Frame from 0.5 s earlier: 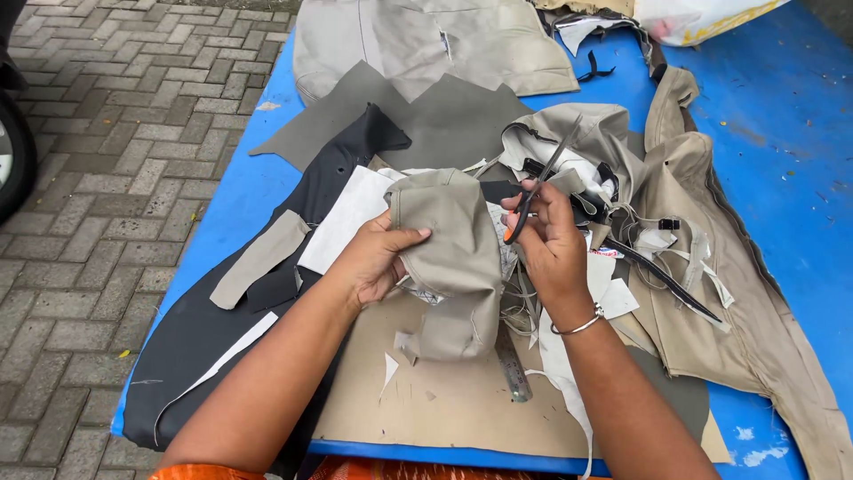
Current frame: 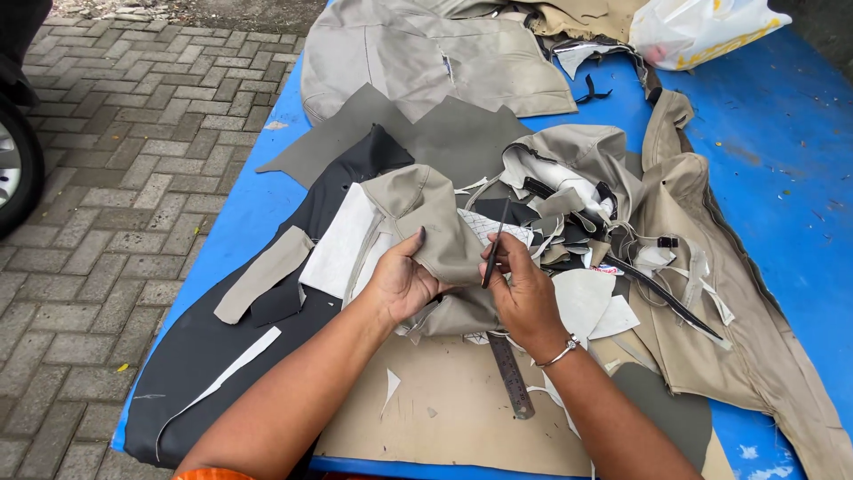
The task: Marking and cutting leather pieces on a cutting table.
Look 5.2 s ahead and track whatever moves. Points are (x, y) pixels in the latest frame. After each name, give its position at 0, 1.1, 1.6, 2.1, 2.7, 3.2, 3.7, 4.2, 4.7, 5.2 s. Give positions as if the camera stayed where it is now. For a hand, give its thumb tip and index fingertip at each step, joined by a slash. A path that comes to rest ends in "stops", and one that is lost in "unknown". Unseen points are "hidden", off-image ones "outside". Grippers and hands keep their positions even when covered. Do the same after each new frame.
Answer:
black and orange scissors: (493, 253) (458, 294) (469, 274) (468, 266) (484, 265) (462, 275) (487, 267) (487, 277) stops
small beige stitched leather cover: (433, 240) (401, 190) (419, 200) (439, 199) (461, 197) (478, 223) (446, 191) (448, 216) (452, 230) (455, 229)
left hand: (428, 226)/(453, 229) (361, 186)/(399, 182) (410, 204)/(418, 201) (447, 216)/(446, 219) (392, 208)/(431, 199) (423, 205)/(435, 204) (383, 188)/(413, 183) (464, 230)/(455, 216) (484, 247)/(472, 232) (499, 256)/(486, 237)
right hand: (486, 264)/(492, 237) (469, 316)/(442, 304) (478, 291)/(453, 277) (465, 290)/(457, 277) (479, 291)/(469, 274) (451, 305)/(451, 283) (486, 292)/(473, 278) (483, 301)/(467, 280) (482, 302)/(467, 283) (485, 297)/(471, 288)

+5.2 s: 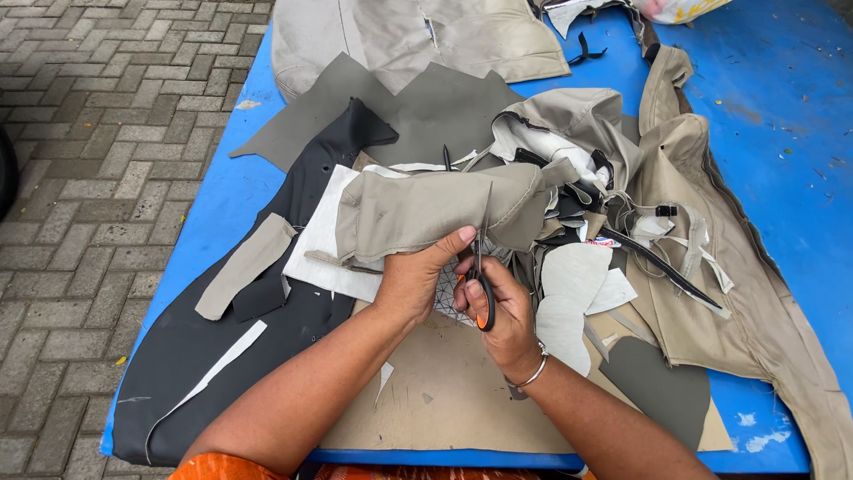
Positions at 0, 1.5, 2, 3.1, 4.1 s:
black and orange scissors: (478, 260) (481, 268) (486, 270) (479, 331) (461, 272)
small beige stitched leather cover: (437, 211) (435, 210) (436, 210) (442, 139) (455, 196)
left hand: (484, 238)/(471, 218) (477, 246)/(468, 252) (473, 244)/(469, 253) (452, 222)/(454, 215) (396, 224)/(424, 172)
right hand: (472, 281)/(457, 272) (481, 256)/(463, 260) (483, 252)/(458, 257) (503, 383)/(452, 347) (462, 290)/(463, 255)

